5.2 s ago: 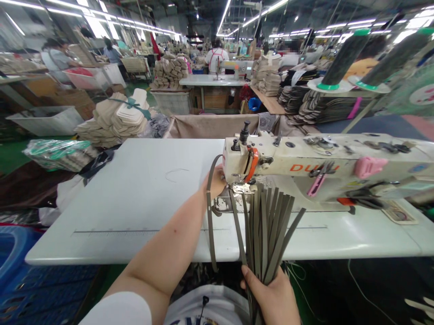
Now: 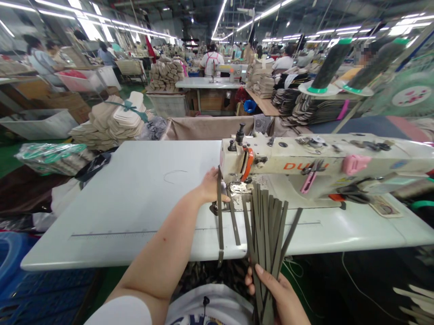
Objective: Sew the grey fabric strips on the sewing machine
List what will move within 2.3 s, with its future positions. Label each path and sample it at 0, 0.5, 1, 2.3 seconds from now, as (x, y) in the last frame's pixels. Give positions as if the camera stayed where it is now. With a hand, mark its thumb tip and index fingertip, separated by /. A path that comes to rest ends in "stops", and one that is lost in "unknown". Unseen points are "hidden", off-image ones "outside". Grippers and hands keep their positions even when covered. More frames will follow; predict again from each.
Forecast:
grey fabric strip: (248, 233) (241, 236) (242, 235) (236, 228)
right hand: (253, 262)/(250, 270) (249, 267)/(247, 284) (249, 267)/(247, 279) (239, 253)/(245, 262)

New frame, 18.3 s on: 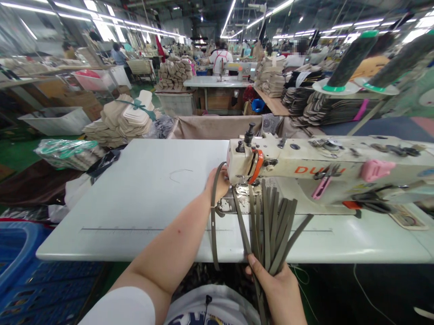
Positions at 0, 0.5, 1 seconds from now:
curved grey fabric strip: (213, 212) (218, 213) (224, 214)
grey fabric strip: (242, 227) (239, 237) (237, 217)
left hand: (230, 176)/(234, 171) (231, 200)/(234, 174) (230, 202)/(233, 176)
right hand: (248, 251)/(253, 262) (254, 254)/(255, 265) (260, 268)/(259, 270)

